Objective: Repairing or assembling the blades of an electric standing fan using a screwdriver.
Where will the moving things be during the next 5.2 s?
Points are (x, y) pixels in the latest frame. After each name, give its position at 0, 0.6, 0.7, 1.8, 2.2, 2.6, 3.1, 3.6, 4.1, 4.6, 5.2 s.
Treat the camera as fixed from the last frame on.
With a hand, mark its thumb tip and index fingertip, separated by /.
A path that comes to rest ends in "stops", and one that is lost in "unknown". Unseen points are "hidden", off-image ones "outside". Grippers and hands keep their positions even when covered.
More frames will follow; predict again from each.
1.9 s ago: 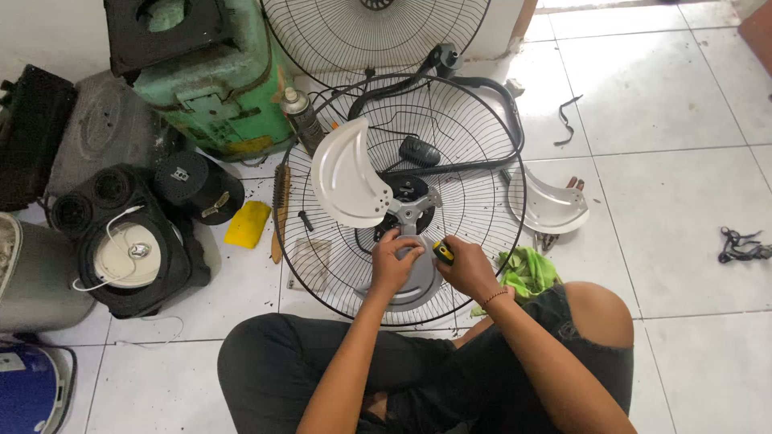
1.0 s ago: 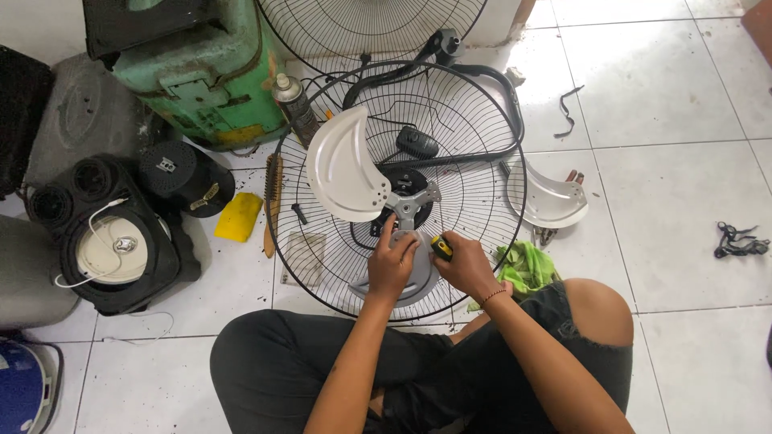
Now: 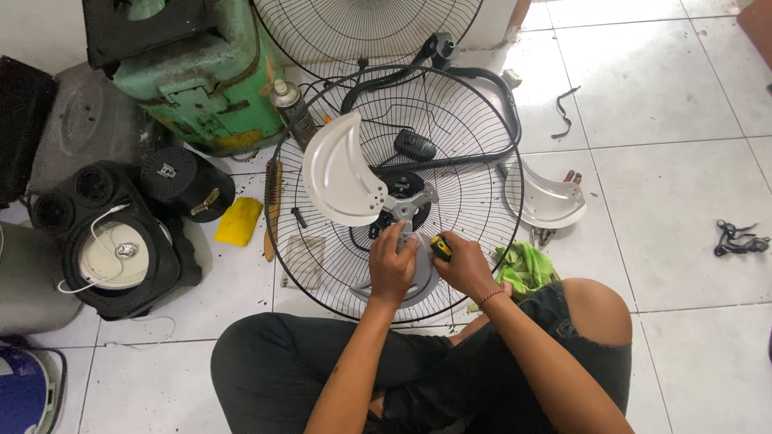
yellow and black screwdriver: (440, 247) (441, 248) (441, 248) (482, 220) (452, 236) (446, 238) stops
right hand: (431, 258)/(437, 238) (432, 258)/(438, 240) (432, 258)/(438, 240) (466, 226)/(476, 201) (451, 241)/(465, 218) (446, 241)/(457, 220) (441, 245)/(451, 223) stops

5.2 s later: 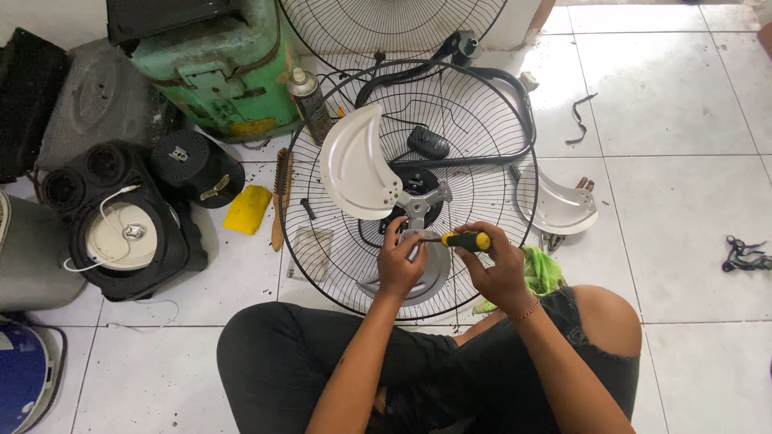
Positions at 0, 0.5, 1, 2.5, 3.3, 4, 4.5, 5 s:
fan hub with white blade: (362, 171) (362, 171) (362, 171) (362, 171) (351, 196) stops
right hand: (456, 245)/(470, 226) (463, 242)/(477, 223) (463, 241)/(478, 222) (448, 252)/(464, 229) (441, 263)/(436, 254) (447, 262)/(442, 256) (451, 261)/(441, 256) (450, 261)/(437, 252)

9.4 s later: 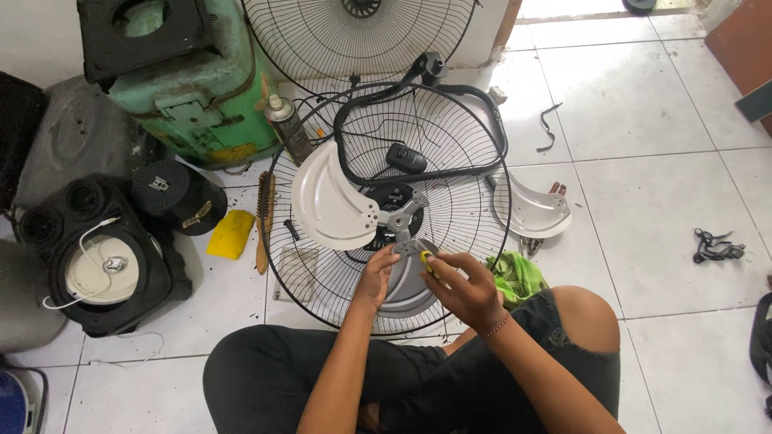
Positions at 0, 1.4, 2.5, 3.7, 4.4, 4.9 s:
yellow and black screwdriver: (428, 259) (429, 257) (428, 257) (477, 254) (522, 231) (515, 230)
fan hub with white blade: (335, 207) (335, 208) (339, 206) (366, 169) (416, 159) (348, 184)
silver fan blade: (408, 286) (408, 286) (410, 286) (365, 278) (452, 258) (443, 163)
left hand: (398, 257)/(403, 245) (404, 257)/(408, 245) (407, 258)/(413, 245) (394, 253)/(370, 234) (449, 310)/(442, 292) (397, 261)/(374, 242)
right hand: (424, 270)/(428, 263) (433, 275)/(424, 266) (432, 270)/(427, 258) (482, 226)/(484, 227) (506, 221)/(518, 208) (497, 223)/(506, 209)

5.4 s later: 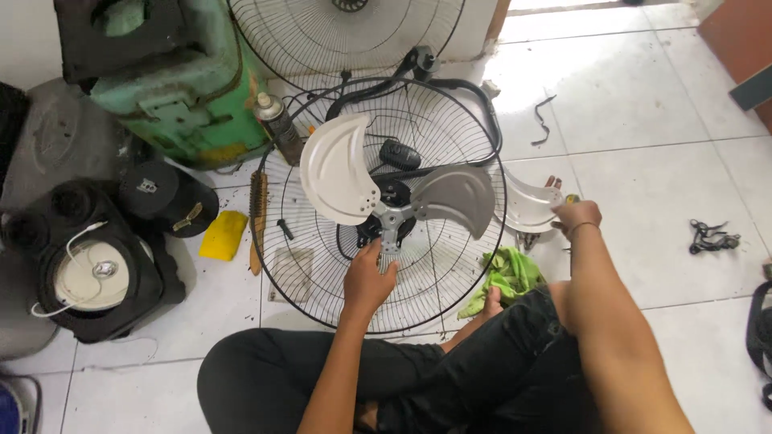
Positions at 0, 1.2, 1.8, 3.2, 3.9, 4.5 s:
yellow and black screwdriver: (572, 203) (454, 231) (431, 234) (434, 238) (428, 239) (418, 239)
fan hub with white blade: (341, 178) (319, 218) stops
silver fan blade: (530, 205) (420, 274) (409, 277) stops
left hand: (397, 264)/(378, 241) (376, 239)/(390, 242) (391, 256)/(390, 246) stops
right hand: (549, 210)/(568, 208) (434, 251)/(439, 232) (420, 251)/(424, 237) (420, 252)/(426, 243) (413, 249)/(422, 243) (406, 248)/(407, 236)

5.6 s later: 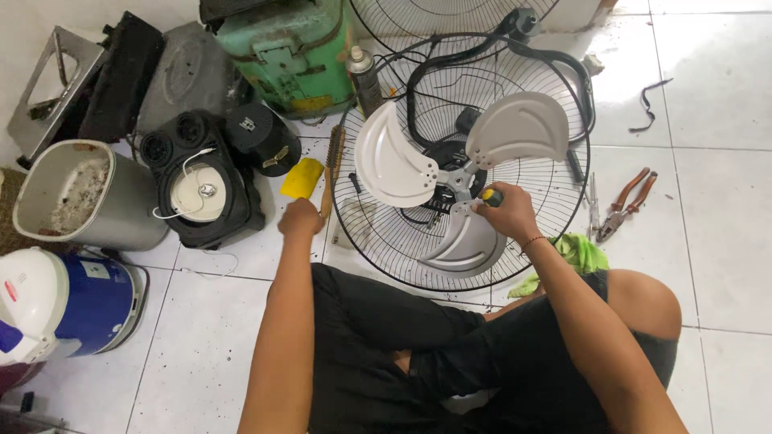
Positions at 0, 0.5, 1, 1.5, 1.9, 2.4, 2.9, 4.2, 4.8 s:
yellow and black screwdriver: (491, 197) (492, 196) (492, 197) (493, 196) (493, 197) (494, 198) (491, 198) (463, 221) (484, 212)
silver fan blade: (468, 244) (469, 243) (469, 242) (469, 241) (467, 242) (470, 243) (470, 243) (454, 253) (461, 253)
left hand: (314, 222)/(308, 216) (332, 231)/(329, 226) (341, 237)/(336, 229) (338, 232)/(335, 224) (334, 225)/(333, 223) (349, 228)/(359, 212) (459, 219)/(458, 214) (455, 219)/(454, 215) (460, 224)/(455, 218)
right hand: (476, 209)/(479, 197) (480, 208)/(482, 197) (481, 208)/(482, 198) (482, 207)/(483, 196) (482, 208)/(483, 196) (481, 209)/(484, 196) (479, 209)/(481, 199) (463, 227)/(459, 210) (473, 217)/(474, 208)

